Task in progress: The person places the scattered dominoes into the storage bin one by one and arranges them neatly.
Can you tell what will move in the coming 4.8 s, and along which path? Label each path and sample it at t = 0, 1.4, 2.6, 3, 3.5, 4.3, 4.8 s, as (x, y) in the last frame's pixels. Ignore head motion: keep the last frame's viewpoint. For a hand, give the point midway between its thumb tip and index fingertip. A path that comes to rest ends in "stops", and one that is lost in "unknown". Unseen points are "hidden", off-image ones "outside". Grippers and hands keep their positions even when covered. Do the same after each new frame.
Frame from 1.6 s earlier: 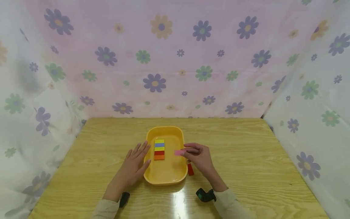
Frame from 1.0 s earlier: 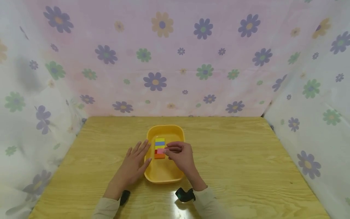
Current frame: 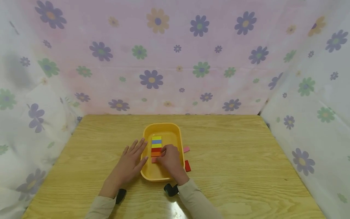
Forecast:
right hand: (154, 156) (155, 157) (187, 162) (185, 165) (184, 165) (184, 166) (184, 163)

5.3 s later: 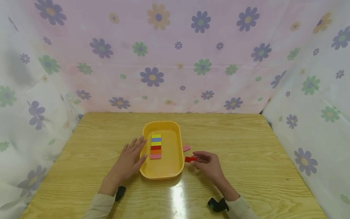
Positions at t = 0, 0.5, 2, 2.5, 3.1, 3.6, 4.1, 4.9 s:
red domino: (190, 159) (182, 157) (154, 159) stops
right hand: (188, 158) (182, 155) (154, 154) (154, 159) (156, 156) (156, 155) (162, 146) (185, 141)

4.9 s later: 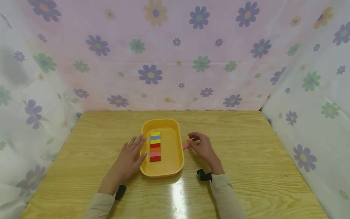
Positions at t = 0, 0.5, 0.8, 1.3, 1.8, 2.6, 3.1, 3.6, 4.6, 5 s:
pink domino: (186, 145) (186, 146) (187, 146) (187, 146) (187, 147) (190, 146) (189, 147) (188, 144) (166, 147) (158, 147)
right hand: (185, 139) (183, 144) (182, 146) (182, 147) (183, 147) (186, 147) (187, 146) (187, 142) (167, 144) (159, 145)

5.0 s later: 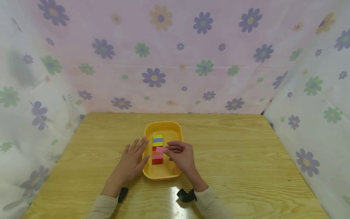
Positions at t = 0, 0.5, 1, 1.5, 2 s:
pink domino: (161, 150) (157, 161) (158, 166) (157, 166) hidden
right hand: (162, 147) (156, 156) (157, 161) (158, 160) unknown

